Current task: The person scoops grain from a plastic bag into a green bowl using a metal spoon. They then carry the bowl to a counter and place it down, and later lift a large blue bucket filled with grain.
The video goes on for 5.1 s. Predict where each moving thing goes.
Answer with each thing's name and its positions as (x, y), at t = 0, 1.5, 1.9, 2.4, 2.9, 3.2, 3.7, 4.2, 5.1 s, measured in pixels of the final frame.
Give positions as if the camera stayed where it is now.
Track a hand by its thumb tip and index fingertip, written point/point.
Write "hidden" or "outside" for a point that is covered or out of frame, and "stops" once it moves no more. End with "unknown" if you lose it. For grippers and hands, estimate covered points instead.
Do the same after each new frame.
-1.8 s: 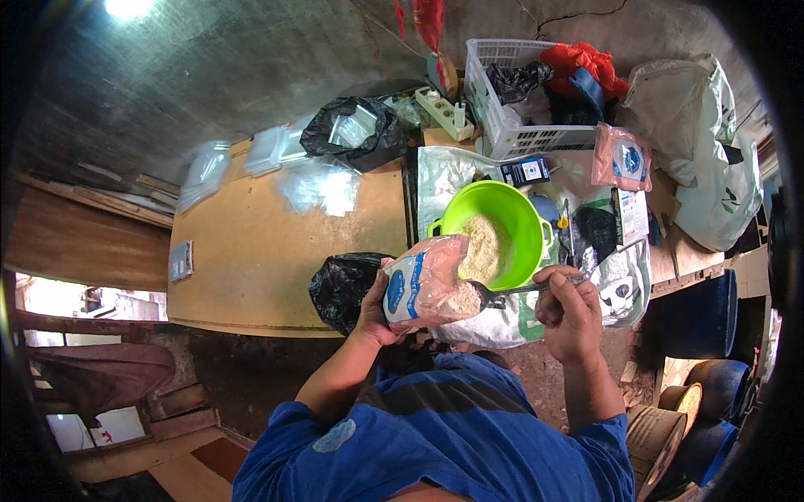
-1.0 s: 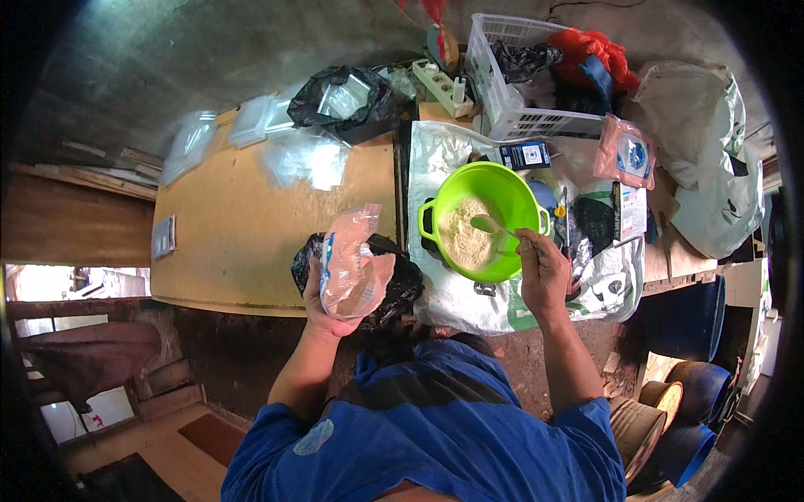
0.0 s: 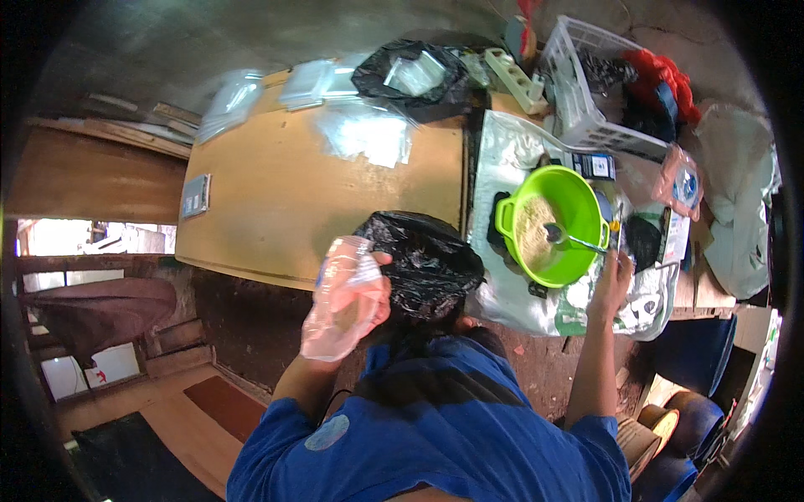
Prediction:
pink plastic packet with blue label: (343, 299) (354, 253) (373, 248) (382, 249) (379, 255) (381, 250) (380, 247) (383, 241) (340, 232)
left hand: (334, 264)/(384, 254) (341, 278)/(361, 239) (366, 251)/(370, 231) (373, 254)/(378, 238) (376, 259)/(376, 242) (375, 255)/(379, 240) (366, 246)/(370, 216) (377, 256)/(375, 225) (346, 245)/(349, 215)
right hand: (614, 254)/(617, 252) (383, 250)/(386, 246) (388, 246)/(389, 234) (389, 256)/(392, 238) (388, 264)/(383, 251) (395, 274)/(381, 253) (399, 263)/(384, 245) (391, 255)/(405, 229) (358, 236)/(370, 216)

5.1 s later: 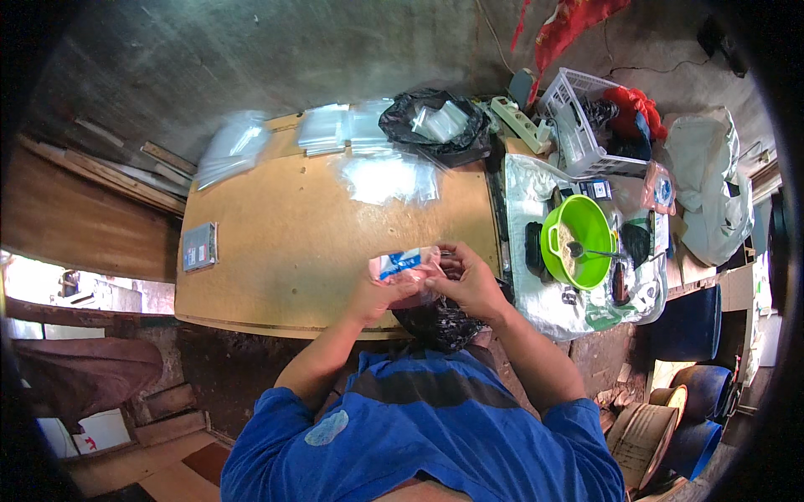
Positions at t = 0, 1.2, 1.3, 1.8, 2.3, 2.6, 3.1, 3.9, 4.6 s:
pink plastic packet with blue label: (406, 272) (326, 273) (319, 275) (316, 290) (431, 325) (442, 341) (470, 339) (482, 336) (459, 340)
black plastic bag: (445, 310) (406, 286) (404, 283) (419, 285) (425, 265) stops
rubber band: hidden hidden hidden hidden (449, 285) (477, 299) hidden hidden (501, 293)
left hand: (414, 285)/(407, 256) (308, 275)/(321, 255) (300, 276)/(313, 254) (290, 298)/(310, 268) (400, 308)/(426, 288) (420, 324)/(431, 305) (454, 350)/(452, 322) (469, 356)/(472, 304) (435, 354)/(462, 295)
right hand: (433, 273)/(435, 254) (443, 291)/(443, 292) (444, 289)/(445, 290) (440, 296)/(445, 291) (456, 292)/(453, 286) (485, 303)/(480, 293) (508, 314)/(508, 302) (508, 312)/(509, 305) (501, 308)/(502, 303)

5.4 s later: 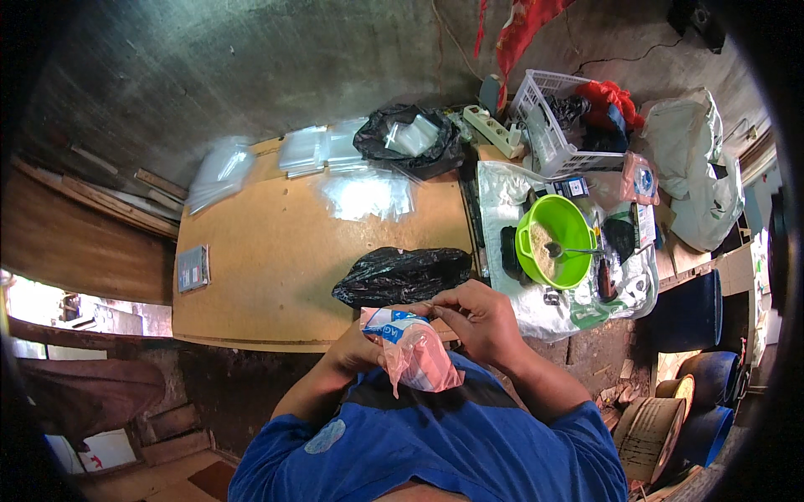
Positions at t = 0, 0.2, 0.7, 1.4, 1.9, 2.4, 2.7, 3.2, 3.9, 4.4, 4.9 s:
pink plastic packet with blue label: (412, 348) (411, 347) (402, 341) (415, 340) (418, 346) (422, 351) (420, 348) (407, 311) (371, 284) (407, 308) (461, 283)
rubber band: (441, 296) (434, 296) (419, 295) (434, 290) (423, 300) (413, 309) (428, 314) (408, 306) (383, 296) (405, 319) (459, 284)
left hand: (391, 367)/(423, 310) (396, 367)/(423, 306) (383, 352)/(412, 309) (401, 354)/(426, 311) (421, 360)/(425, 310) (420, 371)/(427, 311) (418, 364)/(421, 321) (411, 323)/(399, 299) (366, 285)/(368, 268) (401, 315)/(391, 283) (381, 302)/(371, 271)
right hand: (439, 314)/(435, 303) (438, 311)/(432, 299) (439, 303)/(438, 296) (452, 295)/(425, 288) (433, 365)/(413, 320) (448, 330)/(407, 301) (459, 310)/(413, 299) (425, 346)/(412, 331) (415, 338)/(414, 328) (414, 335)/(422, 286) (467, 289)/(467, 275)

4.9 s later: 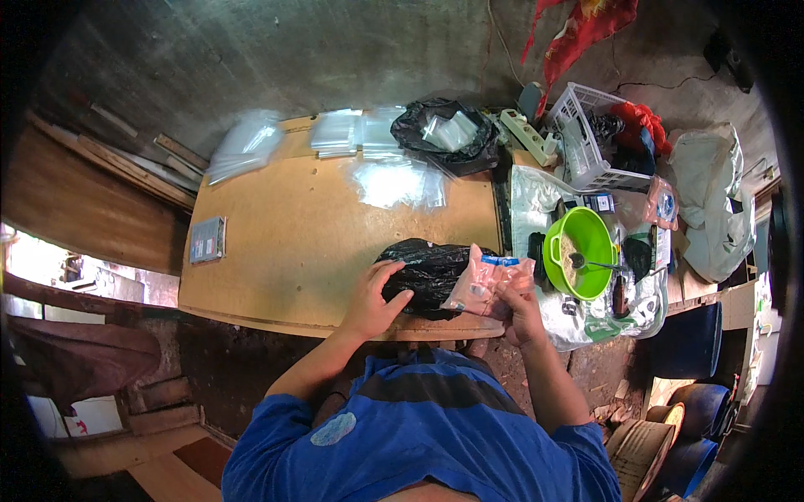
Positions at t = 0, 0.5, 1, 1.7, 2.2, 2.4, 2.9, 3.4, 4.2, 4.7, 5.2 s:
pink plastic packet with blue label: (490, 282) (437, 303) (448, 279) (453, 271) (452, 274) hidden hidden hidden hidden hidden hidden
black plastic bag: (425, 276) (434, 271) (433, 271) (452, 264) (464, 267) (470, 263) (468, 274) (465, 289) (492, 301) (587, 268) (646, 128)
rubber band: (489, 284) (436, 302) hidden hidden hidden hidden hidden hidden hidden hidden hidden
left hand: (408, 294)/(401, 261) (389, 275)/(383, 263) (396, 285)/(393, 280) (422, 311)/(432, 291) (421, 302)/(429, 254) (430, 293)/(435, 246) (428, 288)/(432, 268) (417, 288)/(427, 250) (442, 295)/(450, 282) (495, 282)/(483, 245) (481, 286)/(478, 270)
right hand: (497, 289)/(496, 275) (446, 295)/(442, 289) (454, 263)/(447, 267) (441, 279)/(443, 277) (474, 305)/(473, 286) (471, 292)/(467, 279) (445, 270)/(458, 257) (442, 280)/(437, 259) (449, 303)/(446, 273) (535, 256)/(531, 240) (642, 135)/(646, 122)

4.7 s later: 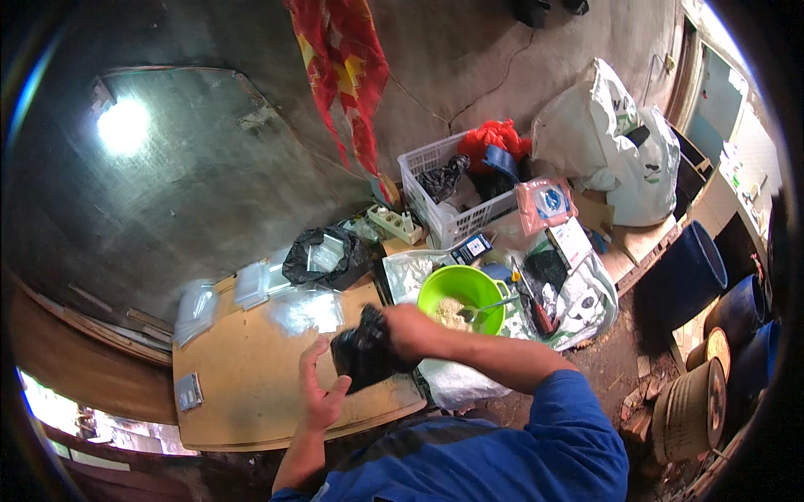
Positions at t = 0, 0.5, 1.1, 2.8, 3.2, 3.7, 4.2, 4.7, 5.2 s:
metal spoon: (487, 307) (487, 307) (487, 307) (484, 308) (586, 349) (667, 432) (696, 413) (707, 380) (735, 360)
green bowl with handles: (461, 304) (461, 304) (461, 304) (454, 313) (560, 353) (664, 421) (698, 394) (714, 359) (735, 352)
black plastic bag: (369, 350) (459, 160) (459, 196) hidden hidden hidden hidden hidden hidden
left hand: (348, 376)/(328, 352) (356, 379)/(353, 367) (406, 381)/(401, 368) (424, 335)/(429, 325) (510, 380)/(514, 364) (622, 433)/(622, 424) (667, 400)/(669, 390) (687, 372)/(687, 351) (714, 361)/(712, 350)
right hand: (387, 340)/(381, 328) (474, 162)/(473, 146) (474, 198)/(473, 187) (526, 488)/(530, 487) (575, 468)/(578, 464) (652, 473)/(652, 459) (688, 435)/(692, 430) (710, 393)/(709, 391) (735, 374)/(735, 371)

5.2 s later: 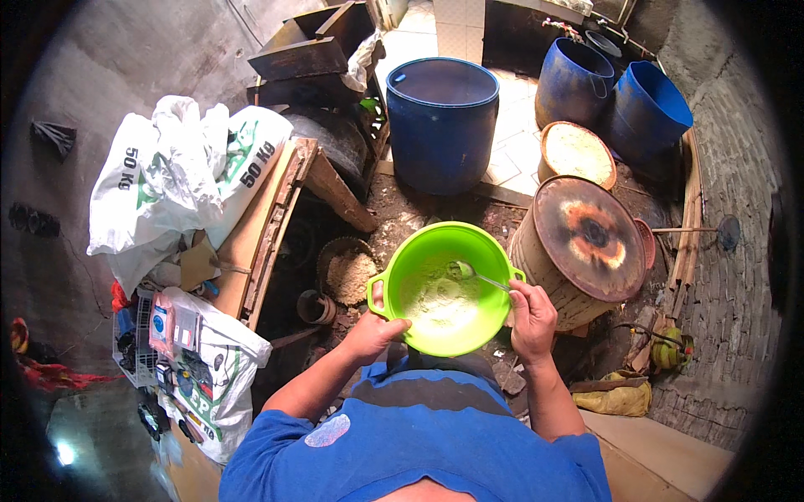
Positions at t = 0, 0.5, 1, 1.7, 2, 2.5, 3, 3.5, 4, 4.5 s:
metal spoon: (484, 279) (487, 240) (397, 164) (294, 219) (319, 192) (432, 134) (520, 111) (606, 114) (603, 104) (621, 106)
green bowl with handles: (447, 289) (443, 241) (367, 171) (276, 240) (295, 211) (401, 134) (494, 101) (597, 99) (597, 91) (614, 93)
large blue bucket of grain: (441, 123) (441, 123) (441, 123) (441, 123) (441, 123) (441, 123) (441, 123) (434, 119) (429, 132) (418, 132)
left hand: (409, 322)/(409, 293) (412, 273)/(412, 247) (345, 202)/(344, 188) (274, 270)/(276, 263) (287, 241)/(289, 233) (371, 157)/(373, 150) (458, 97)/(445, 95) (443, 98)/(429, 102) (431, 120)/(411, 125) (442, 115)/(427, 127)
right hand: (513, 291)/(513, 283) (512, 244)/(511, 240) (423, 151)/(424, 132) (392, 180)/(396, 177) (388, 175)/(392, 169) (428, 137)/(429, 149) (516, 116)/(509, 114) (599, 114)/(598, 117) (599, 102)/(598, 107) (616, 103)/(613, 108)

